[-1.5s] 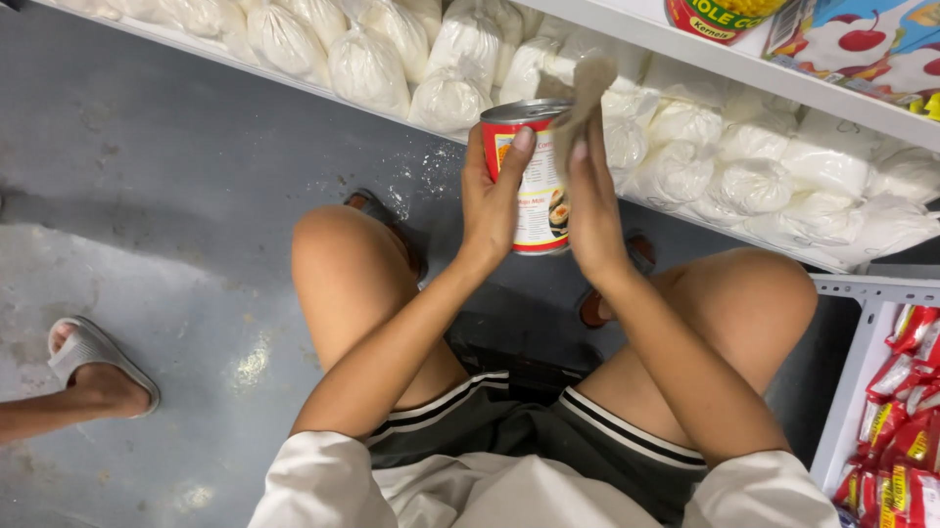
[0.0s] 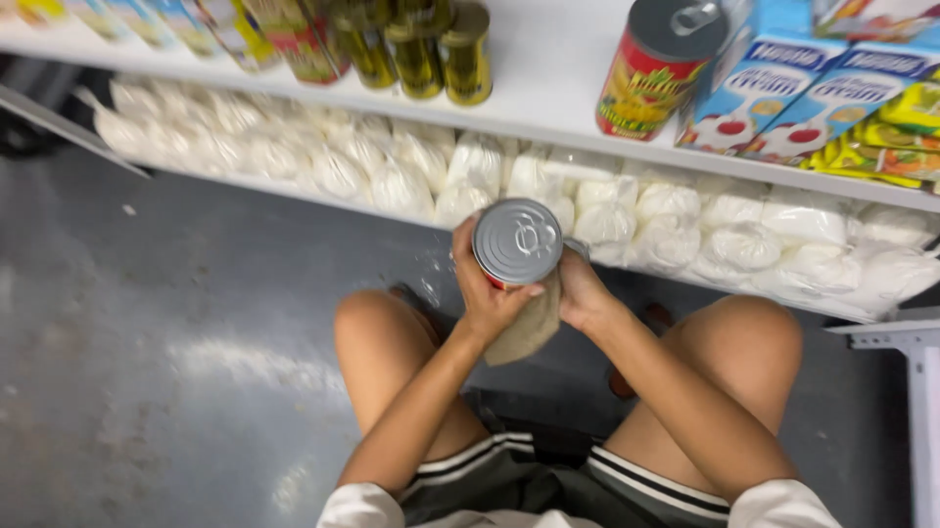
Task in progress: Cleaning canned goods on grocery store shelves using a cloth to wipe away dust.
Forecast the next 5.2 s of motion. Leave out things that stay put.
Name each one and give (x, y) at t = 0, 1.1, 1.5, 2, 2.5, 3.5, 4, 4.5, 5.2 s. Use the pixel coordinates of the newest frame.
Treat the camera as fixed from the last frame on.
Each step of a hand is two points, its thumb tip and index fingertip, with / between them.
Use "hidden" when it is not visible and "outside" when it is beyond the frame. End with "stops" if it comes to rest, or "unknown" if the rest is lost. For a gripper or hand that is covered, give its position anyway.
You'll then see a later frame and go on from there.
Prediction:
red and yellow corn can: (515, 249) (529, 54) (547, 55) (575, 47) (576, 66) (575, 81) (571, 91) (578, 110) (578, 110)
beige wiping cloth: (526, 326) (643, 120) (639, 126) (634, 177) (626, 194) (626, 201) (628, 202) (637, 204) (631, 232)
left hand: (553, 289)/(482, 215) (587, 87)/(525, 48) (576, 117)/(536, 41) (602, 94)/(541, 14) (707, 66)/outside (651, 32)/outside (645, 79)/outside (652, 85)/(638, 18) (541, 318)/(517, 279)
right hand: (548, 230)/(528, 237) (619, 133)/(650, 76) (629, 143)/(650, 94) (630, 164)/(648, 117) (627, 170)/(643, 126) (627, 174)/(636, 130) (627, 182)/(632, 137) (644, 186)/(657, 143) (624, 219)/(620, 198)

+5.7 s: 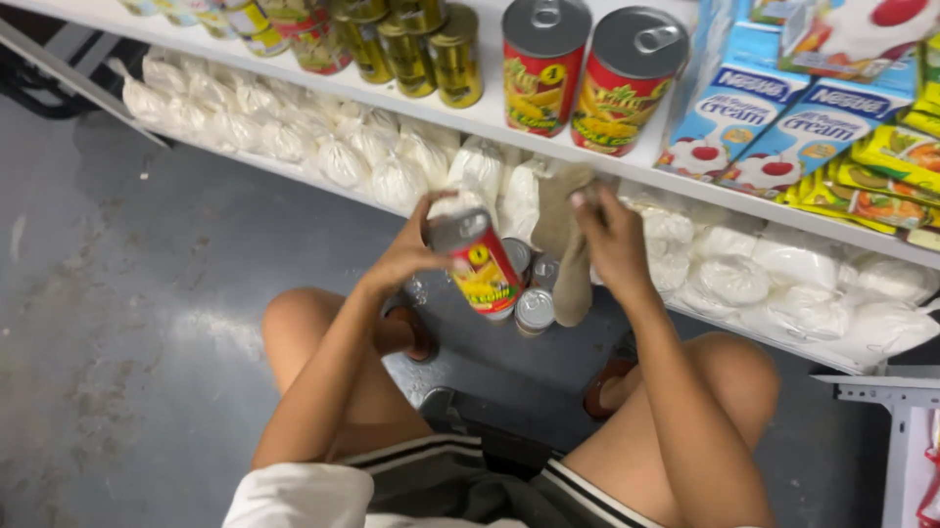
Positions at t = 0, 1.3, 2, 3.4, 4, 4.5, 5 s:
red and yellow corn can: (476, 263) (475, 272) (454, 247) (435, 244) (421, 245) (434, 250) (464, 270)
beige wiping cloth: (564, 235) (478, 218) (499, 230) (511, 257) (501, 316) (531, 284) (543, 268)
left hand: (467, 270)/(460, 195) (448, 218)/(495, 209) (460, 248)/(479, 206) (480, 274)/(465, 206) (475, 283)/(459, 211) (478, 289)/(472, 221) (494, 278)/(493, 235)
right hand: (581, 203)/(578, 192) (499, 234)/(477, 198) (497, 254)/(489, 236) (516, 229)/(517, 221) (500, 266)/(502, 259) (519, 255)/(523, 247) (524, 253)/(526, 251)

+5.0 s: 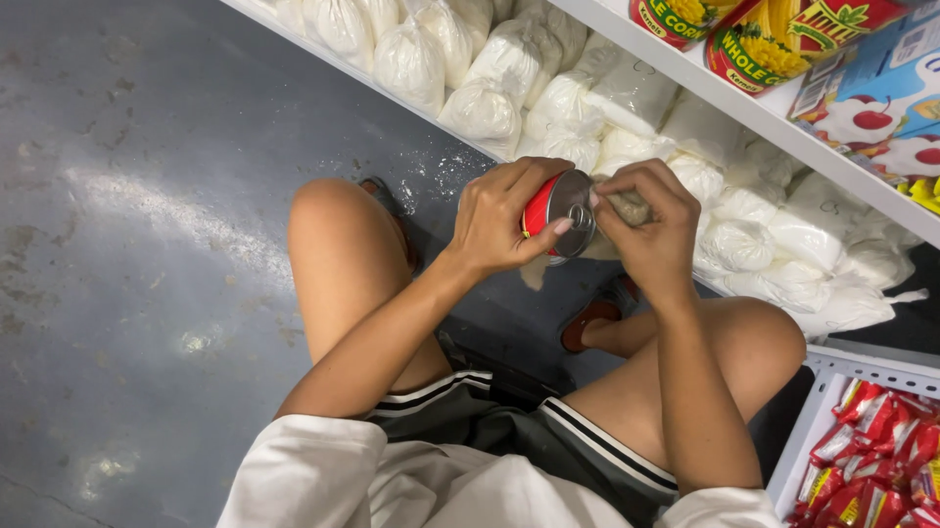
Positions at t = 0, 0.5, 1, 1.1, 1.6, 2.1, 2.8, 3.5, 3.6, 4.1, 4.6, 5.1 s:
red and yellow corn can: (543, 213) (545, 252) (537, 258) (538, 260) (541, 255) (543, 264) (530, 207) (534, 170) (544, 175) (586, 229) (576, 207) (576, 208)
beige wiping cloth: (617, 217) (615, 211) (611, 215) (601, 217) (621, 248) (611, 228) (575, 268) (519, 280) (519, 269) (570, 230) (642, 175) (644, 223)
left hand: (575, 226)/(570, 170) (565, 218)/(577, 215) (569, 202)/(581, 201) (568, 206)/(575, 199) (571, 194)/(579, 196) (580, 190)/(583, 198) (561, 232)/(552, 183) (479, 167)/(496, 113) (503, 183)/(512, 117) (597, 279)/(625, 169) (596, 243)/(596, 155) (586, 244)/(594, 161)
right hand: (594, 196)/(600, 194) (591, 213)/(589, 209) (596, 220)/(592, 211) (587, 222)/(588, 216) (606, 242)/(612, 235) (596, 228)/(599, 222) (592, 222)/(600, 216) (586, 187)/(570, 184) (581, 187)/(560, 186) (607, 176)/(595, 172) (656, 189)/(668, 173) (639, 193)/(641, 183)

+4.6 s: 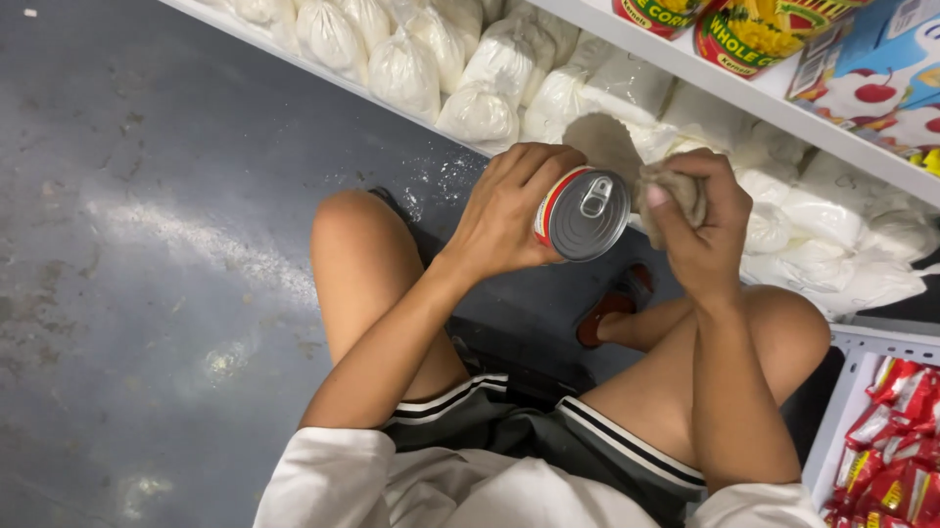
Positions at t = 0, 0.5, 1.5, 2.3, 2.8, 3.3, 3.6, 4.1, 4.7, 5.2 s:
red and yellow corn can: (570, 210) (570, 211) (537, 196) (531, 170) (533, 177) (531, 174) (529, 174) (528, 175) (538, 179) (577, 191)
beige wiping cloth: (634, 173) (639, 222) (627, 192) (585, 287) (596, 258) (574, 291) (591, 269) (577, 295) (610, 251) (619, 213)
left hand: (593, 245)/(586, 157) (583, 245)/(585, 163) (563, 206)/(561, 149) (568, 167)/(563, 136) (573, 174)/(563, 142) (565, 167)/(571, 146) (558, 165)/(564, 140) (553, 167)/(565, 147) (569, 184)/(561, 136) (594, 247)/(585, 151)
right hand: (649, 187)/(661, 170) (633, 192)/(634, 182) (600, 181)/(619, 171) (593, 227)/(595, 223) (622, 194)/(624, 194) (591, 219)/(596, 215) (609, 211)/(607, 206) (587, 226)/(595, 220) (596, 213)/(608, 201) (658, 174)/(630, 117)

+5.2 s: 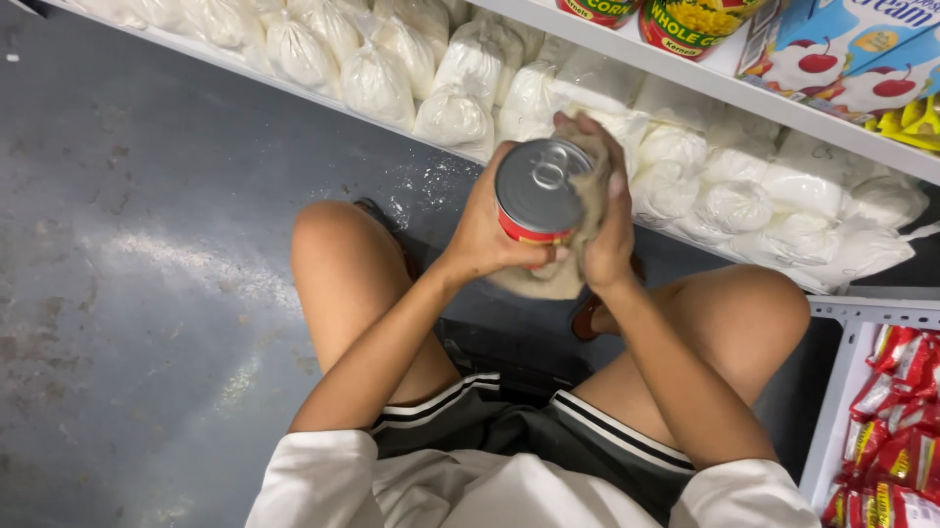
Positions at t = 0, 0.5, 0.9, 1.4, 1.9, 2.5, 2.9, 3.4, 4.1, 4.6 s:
red and yellow corn can: (539, 195) (514, 172) (539, 129) outside outside outside outside hidden hidden hidden
red and yellow corn can: (541, 238) (541, 238) (541, 238) (541, 238) (541, 238) (541, 238) (541, 238) (541, 238) (540, 244) (545, 181)
beige wiping cloth: (576, 213) (534, 260) (575, 206) (723, 42) (689, 51) (660, 61) (666, 63) (705, 142) (651, 174) (639, 167)
left hand: (561, 248)/(542, 157) (552, 225)/(497, 109) (573, 174)/(504, 60) outside outside outside outside (640, 53)/(640, 10) (547, 269)/(525, 224) (562, 218)/(554, 130)
right hand: (604, 173)/(578, 121) (578, 133)/(514, 155) (629, 84)/(578, 93) (712, 42)/(708, 14) (662, 64)/(701, 7) (644, 79)/(693, 12) (650, 81)/outside (714, 91)/(737, 77) (658, 134)/(653, 124) (632, 128)/(666, 101)

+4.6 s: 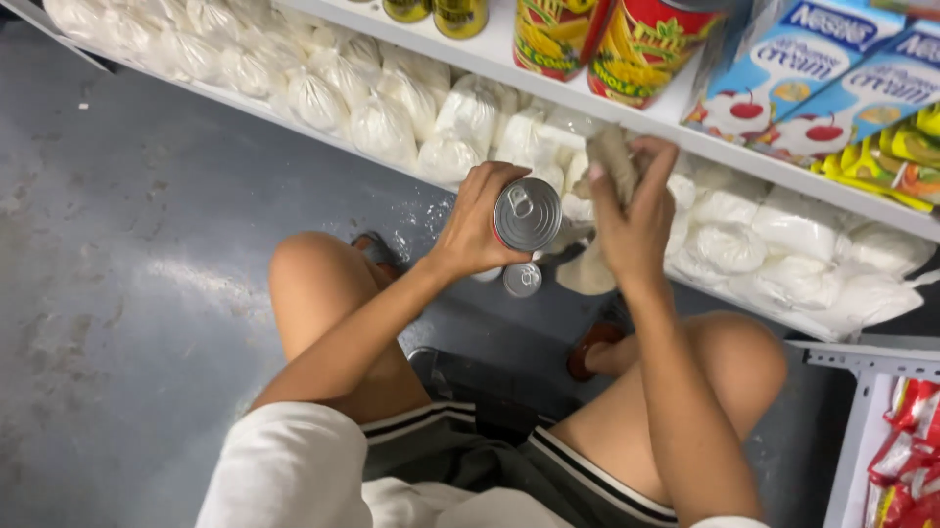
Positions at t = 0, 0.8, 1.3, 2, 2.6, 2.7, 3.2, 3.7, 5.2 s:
red and yellow corn can: (523, 216) (493, 209) (494, 211) (496, 188) (507, 203) (504, 201) (483, 189) (467, 181) (490, 193)
beige wiping cloth: (602, 205) (545, 185) (541, 193) (527, 199) (544, 189) (514, 192) (545, 195) (541, 216) (521, 268)
left hand: (538, 252)/(530, 169) (535, 235)/(522, 165) (528, 246)/(525, 170) (525, 217)/(505, 143) (539, 231)/(519, 159) (538, 231)/(520, 160) (525, 218)/(504, 155) (521, 204)/(505, 161) (530, 215)/(532, 181)
right hand: (595, 169)/(626, 145) (540, 197)/(530, 185) (537, 202)/(530, 187) (524, 222)/(514, 199) (539, 205)/(523, 178) (515, 212)/(499, 187) (549, 216)/(528, 187) (536, 233)/(530, 220) (515, 258)/(518, 248)

